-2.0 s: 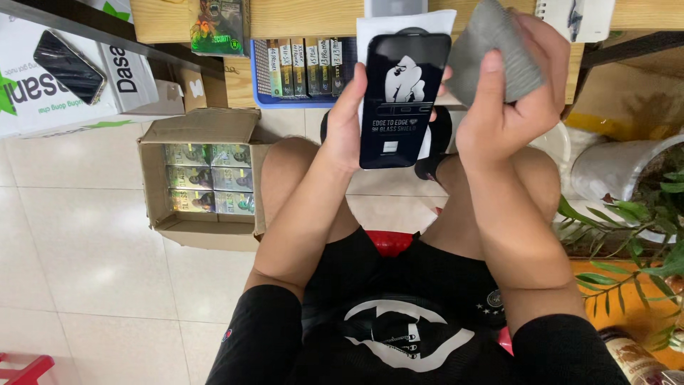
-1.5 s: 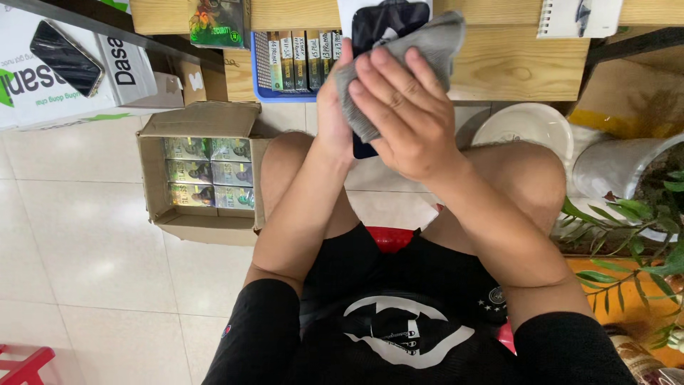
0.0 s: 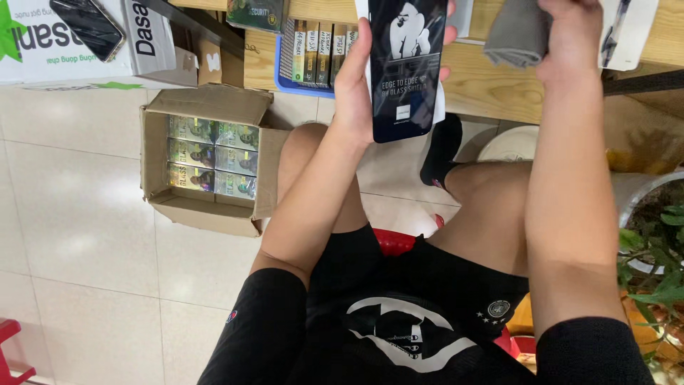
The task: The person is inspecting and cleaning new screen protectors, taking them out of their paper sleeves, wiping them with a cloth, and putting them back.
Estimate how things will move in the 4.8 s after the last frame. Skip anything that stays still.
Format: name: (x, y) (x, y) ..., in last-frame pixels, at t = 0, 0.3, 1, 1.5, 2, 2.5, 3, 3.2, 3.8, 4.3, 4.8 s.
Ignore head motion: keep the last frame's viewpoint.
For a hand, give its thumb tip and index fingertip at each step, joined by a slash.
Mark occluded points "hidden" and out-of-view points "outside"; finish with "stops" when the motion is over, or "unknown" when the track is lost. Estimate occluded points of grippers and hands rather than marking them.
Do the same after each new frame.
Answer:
black glass screen protector: (406, 64) (414, 73) (449, 131) (535, 92) (601, 55) (603, 72) (539, 112) (523, 113) (500, 122) (511, 110) (569, 92)
white paper sleeve: (438, 103) (394, 17) (496, 72) (433, 125) (455, 127) (466, 132) (450, 81) (447, 78) (447, 87) (452, 86) (454, 102)
gray cleaning cloth: (518, 32) (507, 23) outside stops
left hand: (362, 23)/(429, 2) (395, 45)/(430, 22) (432, 80)/(487, 91) (440, 83)/(465, 85) (454, 115)/(453, 121) (454, 131)/(451, 135) (436, 88)/(443, 87) (431, 86)/(438, 81) (438, 95)/(445, 91) (433, 95)/(436, 95) (441, 103)/(431, 109)
right hand: (534, 2)/outside outside (527, 82)/(479, 28) (634, 75)/(544, 3) outside/(583, 6) outside/(587, 11) (557, 81)/(501, 49) (537, 84)/(499, 41) (472, 92)/(478, 43) (499, 65)/(504, 26) (651, 55)/(543, 15)

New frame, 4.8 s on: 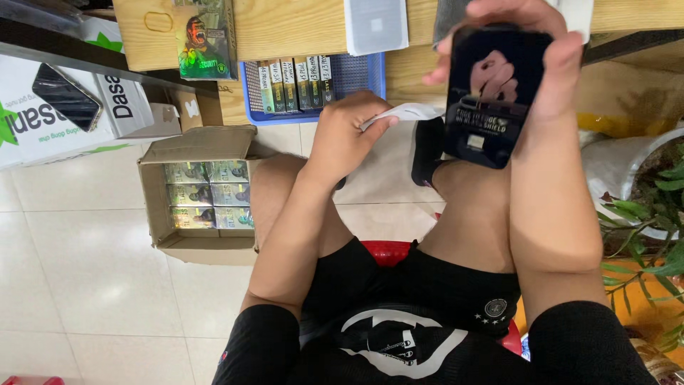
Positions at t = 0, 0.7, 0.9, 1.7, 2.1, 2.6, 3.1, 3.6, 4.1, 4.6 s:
black glass screen protector: (494, 94) (514, 73) (510, 66) (421, 60) hidden hidden hidden hidden hidden hidden
white paper sleeve: (406, 112) (428, 150) (433, 168) (413, 137) (404, 131) (396, 119) (354, 52) (381, 78) (368, 53) (355, 52)
left hand: (394, 116)/(386, 123) (420, 149)/(383, 149) (430, 162)/(426, 168) (397, 107)/(407, 114) (378, 92)/(392, 110) (371, 86)/(383, 107) (320, 63)/(270, 38) (360, 80)/(320, 81) (318, 65)/(310, 66) (304, 56)/(267, 26)
right hand: (547, 54)/(459, 22) (616, 33)/(485, 17) (614, 16)/(488, 6) (463, 23)/(422, 31) (432, 40)/(404, 59) (432, 38)/(403, 64) (401, 68)/(406, 62) (386, 70)/(441, 70) (410, 48)/(425, 47) (386, 94)/(398, 27)

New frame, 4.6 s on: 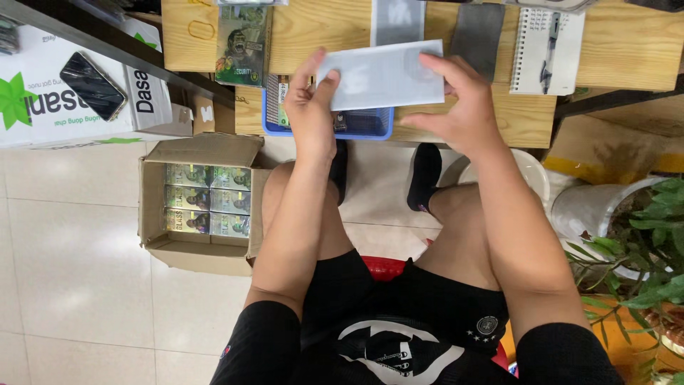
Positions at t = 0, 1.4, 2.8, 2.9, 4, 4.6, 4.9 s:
white paper sleeve: (381, 76) (395, 51) hidden hidden hidden hidden hidden
stack of white sleeved screen protectors: (398, 24) (398, 24) (387, 68) (377, 58) (411, 57) (410, 104) (418, 82)
left hand: (335, 74)/(306, 45) (355, 66)/(316, 42) (398, 86)/(359, 67) (398, 76)/(347, 60) (398, 60)/(370, 27) (393, 103)/(406, 77) (406, 123)/(405, 83)
right hand: (404, 115)/(421, 59) (428, 69)/(429, 67) (391, 98)/(392, 76) (388, 87)/(388, 69) (401, 70)/(413, 54) (423, 93)/(444, 89) (416, 116)/(437, 91)

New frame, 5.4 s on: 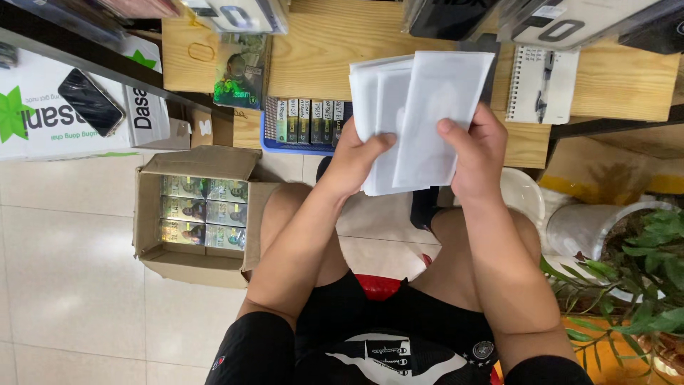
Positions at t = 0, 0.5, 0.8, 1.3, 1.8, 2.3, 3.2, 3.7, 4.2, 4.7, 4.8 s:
stack of white sleeved screen protectors: (411, 123) (420, 111) (412, 118) (420, 111) (412, 115) (412, 113) (404, 112) (407, 110) (421, 102) (405, 74) (404, 72)
left hand: (392, 142)/(394, 110) (384, 131)/(387, 105) (396, 131)/(393, 98) (382, 125)/(383, 97) (396, 130)/(391, 100) (391, 127)/(391, 99) (386, 111)/(384, 100) (383, 102)/(380, 105) (361, 88)/(373, 97) (407, 92)/(387, 60) (406, 85)/(389, 60)
right hand: (440, 123)/(452, 116) (461, 100)/(468, 90) (434, 111)/(445, 99) (458, 103)/(469, 90) (435, 115)/(447, 99) (438, 109)/(450, 91) (430, 113)/(439, 97) (432, 109)/(445, 88) (455, 99)/(470, 81) (409, 93)/(418, 75) (407, 82)/(419, 69)

